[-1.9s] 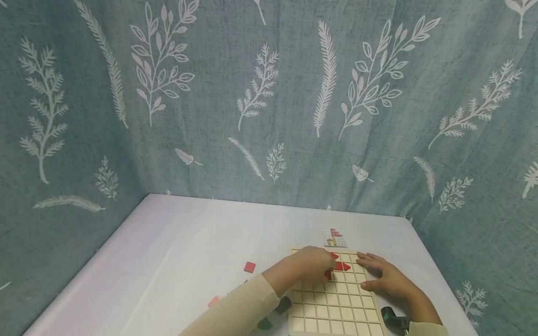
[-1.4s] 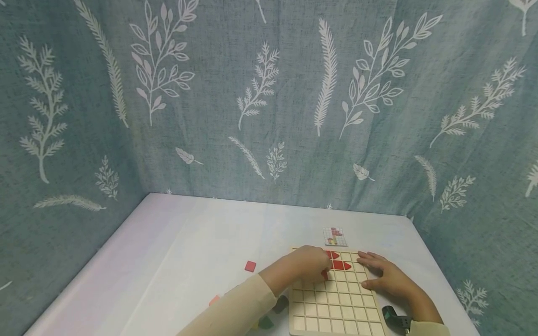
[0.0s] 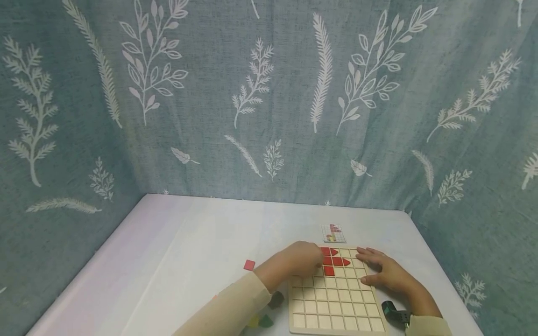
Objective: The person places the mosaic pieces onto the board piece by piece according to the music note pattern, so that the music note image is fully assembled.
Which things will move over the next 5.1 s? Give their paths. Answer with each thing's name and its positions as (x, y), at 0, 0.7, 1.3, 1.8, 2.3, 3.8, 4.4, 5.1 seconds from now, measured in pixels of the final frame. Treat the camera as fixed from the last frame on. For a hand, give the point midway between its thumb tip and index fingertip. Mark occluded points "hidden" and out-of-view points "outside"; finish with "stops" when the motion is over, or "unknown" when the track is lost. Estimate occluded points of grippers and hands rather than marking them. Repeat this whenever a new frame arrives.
red square tile: (250, 265) (250, 265) hidden hidden (256, 263) (324, 264) (328, 260) (343, 272)
left hand: (309, 269) (322, 274) (280, 263) (251, 263) (254, 266) (315, 269) (317, 263) (335, 273)

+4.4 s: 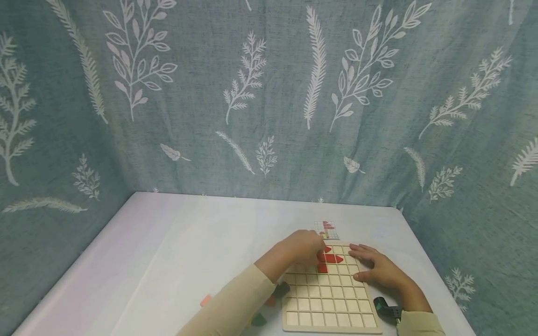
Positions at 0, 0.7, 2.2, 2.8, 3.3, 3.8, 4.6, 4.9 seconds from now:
red square tile: (321, 258) (336, 270) stops
red square tile: (223, 309) (223, 309) (223, 309) (223, 309) (223, 309) (234, 300) (251, 286) (272, 278)
left hand: (310, 261) (328, 271) (303, 261) (263, 268) (230, 278) (223, 309) (247, 291) (266, 285)

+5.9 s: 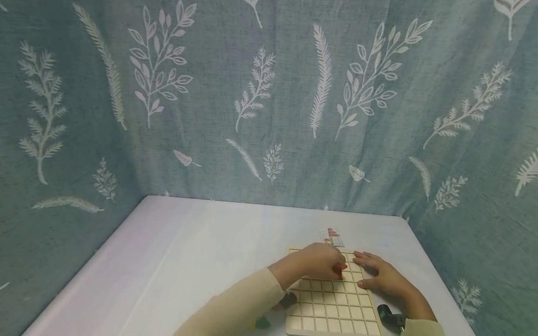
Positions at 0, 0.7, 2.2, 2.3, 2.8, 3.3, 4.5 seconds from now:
red square tile: (338, 270) (349, 275) hidden hidden (346, 276) stops
left hand: (330, 273) (342, 277) (342, 278) (341, 279) (313, 263) (291, 266) (254, 288)

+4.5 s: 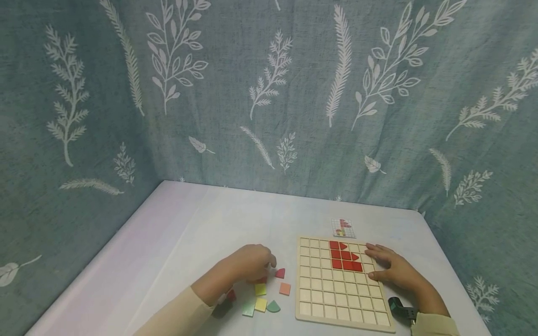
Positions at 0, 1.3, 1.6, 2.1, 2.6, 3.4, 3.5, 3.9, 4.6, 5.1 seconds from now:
wooden grid board: (343, 281) (343, 281) (343, 281) (343, 281) (343, 281) (340, 279) (337, 277) (336, 276) (332, 280) (332, 280)
left hand: (265, 272) (235, 275) (237, 278) (247, 275) (253, 271) (268, 254) (267, 254) (270, 253) (308, 255) (337, 266)

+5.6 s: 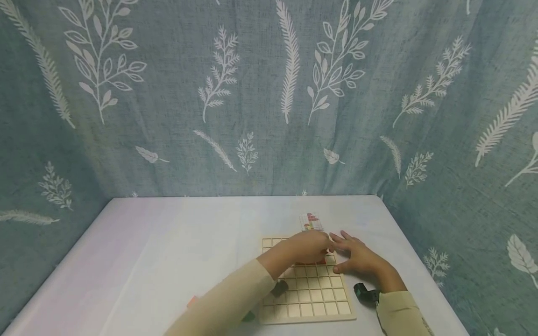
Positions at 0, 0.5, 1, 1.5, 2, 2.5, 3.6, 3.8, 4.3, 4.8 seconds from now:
orange square tile: (255, 296) (255, 296) (255, 296) (255, 296) (255, 296) (255, 296) (253, 281) (265, 275) (290, 268) (302, 268)
left hand: (321, 253) (329, 259) (322, 263) (307, 249) (247, 249) (226, 282) (250, 283) (261, 278) (286, 271) (297, 270)

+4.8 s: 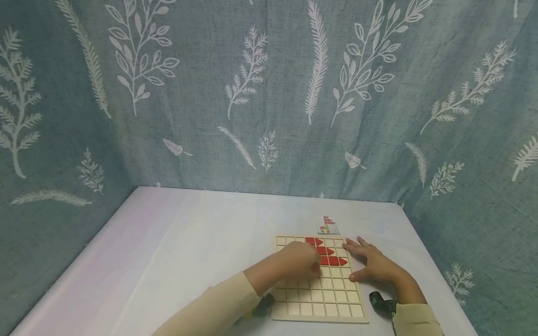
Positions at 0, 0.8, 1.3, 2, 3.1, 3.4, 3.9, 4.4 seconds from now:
light green square tile: (233, 317) (233, 317) (233, 317) (233, 317) (233, 317) (234, 318) (250, 301) (291, 287)
left hand: (311, 271) (308, 271) (298, 269) (268, 268) (236, 298) (230, 323) (246, 309) (285, 290)

